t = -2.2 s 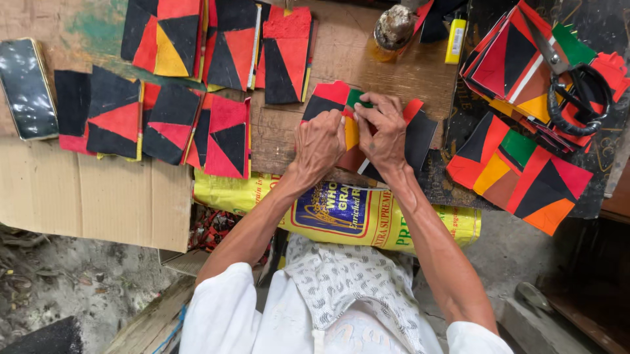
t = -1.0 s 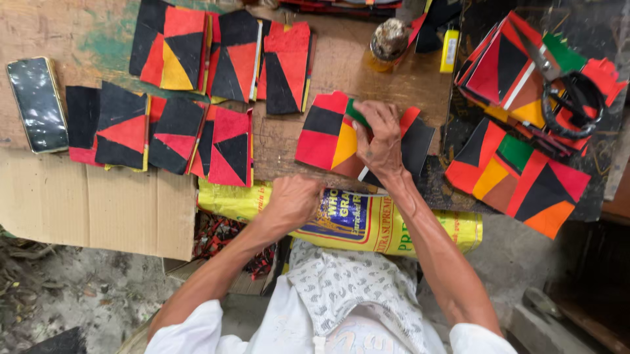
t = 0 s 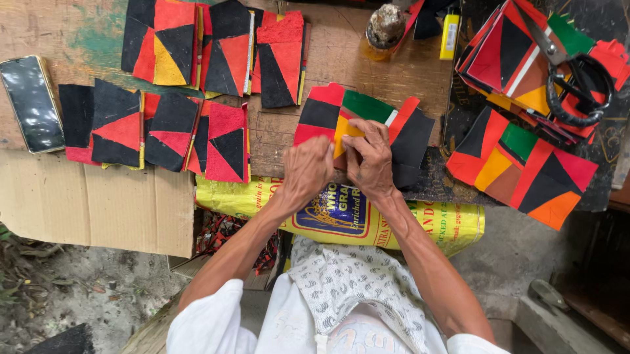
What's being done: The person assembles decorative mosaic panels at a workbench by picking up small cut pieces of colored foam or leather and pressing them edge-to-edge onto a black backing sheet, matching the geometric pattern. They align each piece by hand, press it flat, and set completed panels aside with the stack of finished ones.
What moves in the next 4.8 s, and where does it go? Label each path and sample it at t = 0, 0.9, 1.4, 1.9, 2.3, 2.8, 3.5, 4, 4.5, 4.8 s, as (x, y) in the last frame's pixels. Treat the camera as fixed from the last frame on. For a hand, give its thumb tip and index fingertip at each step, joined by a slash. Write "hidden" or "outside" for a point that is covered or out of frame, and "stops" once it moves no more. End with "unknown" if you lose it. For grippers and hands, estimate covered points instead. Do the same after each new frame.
left hand: (331, 144)/(325, 149) (336, 138)/(329, 144) (336, 132)/(330, 138) (335, 137)/(330, 143) (335, 137)/(329, 143) (342, 125)/(336, 130) (319, 159)/(309, 164) (331, 135)/(320, 143) (324, 174)/(313, 178) (294, 123)/(282, 134)
right hand: (350, 145)/(347, 138) (348, 141)/(347, 135) (347, 143)/(346, 134) (348, 140)/(347, 134) (350, 141)/(348, 134) (352, 141)/(350, 132) (351, 140)/(354, 117) (353, 166)/(350, 148) (352, 155)/(356, 128) (301, 212)/(304, 185)

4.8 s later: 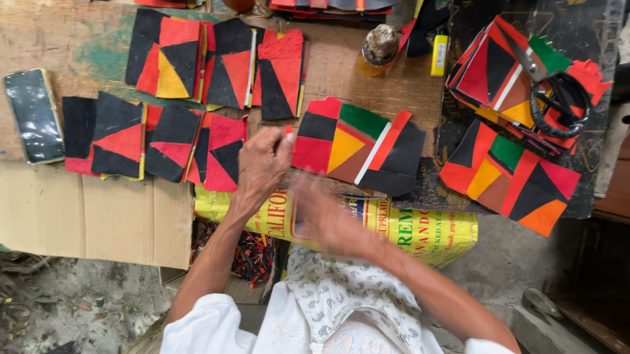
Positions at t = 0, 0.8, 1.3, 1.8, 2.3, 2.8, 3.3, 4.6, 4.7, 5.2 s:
multicolored leather mosaic panel: (358, 148) (319, 150) stops
small orange rubbing tool: (288, 132) (261, 157) hidden hidden hidden hidden hidden hidden hidden hidden
left hand: (291, 135)/(280, 146) (265, 165)/(254, 171) (344, 158)/(335, 165) (343, 155)/(333, 163) (343, 161)/(334, 167) (352, 143)/(344, 149) (358, 118)/(351, 122) (349, 149)/(339, 156) (351, 140)/(338, 150) (345, 152)/(337, 157)
right hand: (299, 222)/(302, 195) (373, 170)/(378, 146) (357, 166)/(359, 161) stops

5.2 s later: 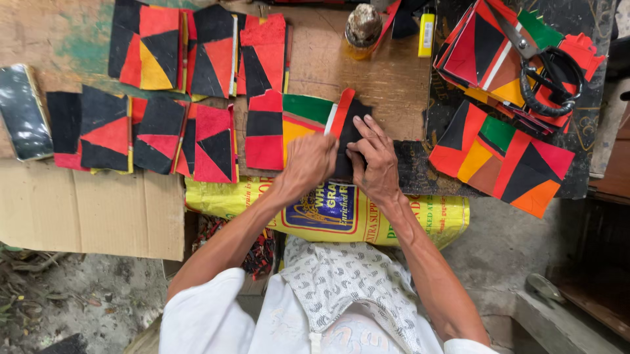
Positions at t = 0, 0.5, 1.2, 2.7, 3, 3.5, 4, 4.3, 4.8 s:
multicolored leather mosaic panel: (308, 136) (309, 135) (313, 133) (312, 131) (313, 129) (312, 131) (316, 132) (318, 130) (324, 154)
small orange rubbing tool: hidden hidden hidden hidden hidden hidden (256, 120) (263, 115) (301, 114)
left hand: (338, 140)/(330, 146) (341, 136)/(330, 144) (343, 133)/(334, 140) (357, 105)/(351, 109) (364, 90)/(354, 99) (367, 122)/(356, 128) (263, 120)/(254, 132) (268, 114)/(262, 126) (318, 87)/(312, 90)
right hand: (351, 150)/(352, 148) (352, 150)/(354, 148) (354, 147)/(358, 145) (351, 141)/(363, 116) (354, 139)/(368, 108) (365, 142)/(371, 115) (306, 228)/(295, 216) (363, 135)/(377, 92) (364, 198)/(378, 158)

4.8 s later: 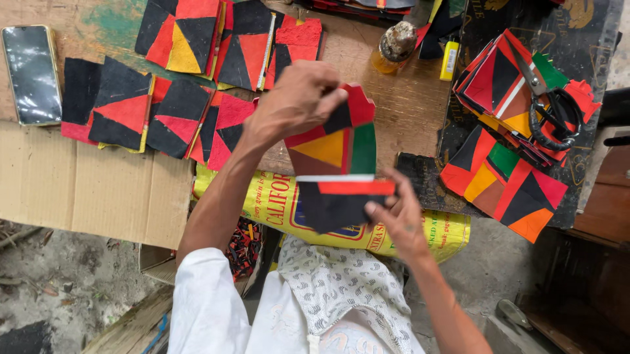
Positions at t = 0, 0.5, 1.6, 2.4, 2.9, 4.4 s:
multicolored leather mosaic panel: (335, 159) (323, 169) stops
small orange rubbing tool: (316, 118) (352, 122) hidden hidden hidden hidden
left hand: (338, 94)/(332, 96) (354, 125)/(341, 134) (354, 119)/(344, 128) (354, 131)/(345, 136) (352, 134)/(345, 139) (329, 134)/(317, 141)
right hand: (368, 207)/(384, 170) (366, 162)/(365, 156) (354, 151)/(355, 144) (354, 147)/(355, 141) (356, 146)/(355, 139) (341, 143)/(340, 134)

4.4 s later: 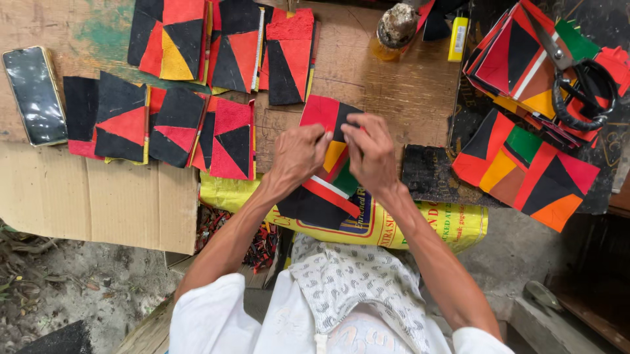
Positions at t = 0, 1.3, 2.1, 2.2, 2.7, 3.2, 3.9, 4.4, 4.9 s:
left hand: (333, 127)/(322, 135) (341, 121)/(330, 131) (344, 103)/(334, 113) (344, 104)/(334, 112) (344, 108)/(333, 117) (343, 103)/(335, 111) (343, 111)/(335, 118) (344, 107)/(335, 116) (290, 154)/(280, 165)
right hand: (346, 136)/(344, 127) (342, 129)/(341, 122) (344, 128)/(343, 120) (344, 128)/(342, 120) (345, 130)/(342, 121) (345, 129)/(342, 121) (345, 128)/(343, 120) (346, 130)/(344, 122) (308, 247)/(298, 211)

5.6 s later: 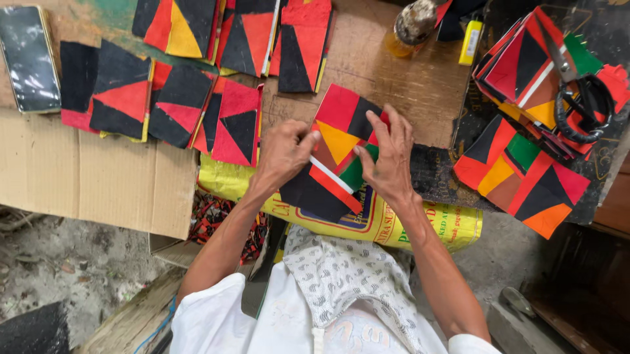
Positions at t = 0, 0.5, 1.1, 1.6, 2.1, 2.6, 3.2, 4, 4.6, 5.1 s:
multicolored leather mosaic panel: (333, 154) (343, 134) (337, 141) (337, 141) (336, 141) (337, 141) (337, 142) (338, 137) (346, 135) (348, 135)
small orange rubbing tool: (315, 129) (363, 99) hidden hidden hidden hidden hidden hidden (285, 118) hidden
left hand: (318, 131)/(309, 139) (367, 111)/(356, 108) (367, 119)/(359, 123) (369, 117)/(362, 121) (367, 113)/(361, 117) (365, 119)/(360, 121) (363, 119)/(359, 120) (357, 116)/(354, 114) (289, 121)/(280, 128) (329, 135)/(321, 137)
right hand: (361, 150)/(373, 118) (381, 160)/(382, 154) (376, 139)/(375, 131) (375, 140)/(374, 131) (374, 141)/(373, 132) (374, 140)/(374, 132) (372, 141)/(374, 133) (375, 139)/(377, 133) (338, 160)/(340, 145) (345, 140)/(347, 116)

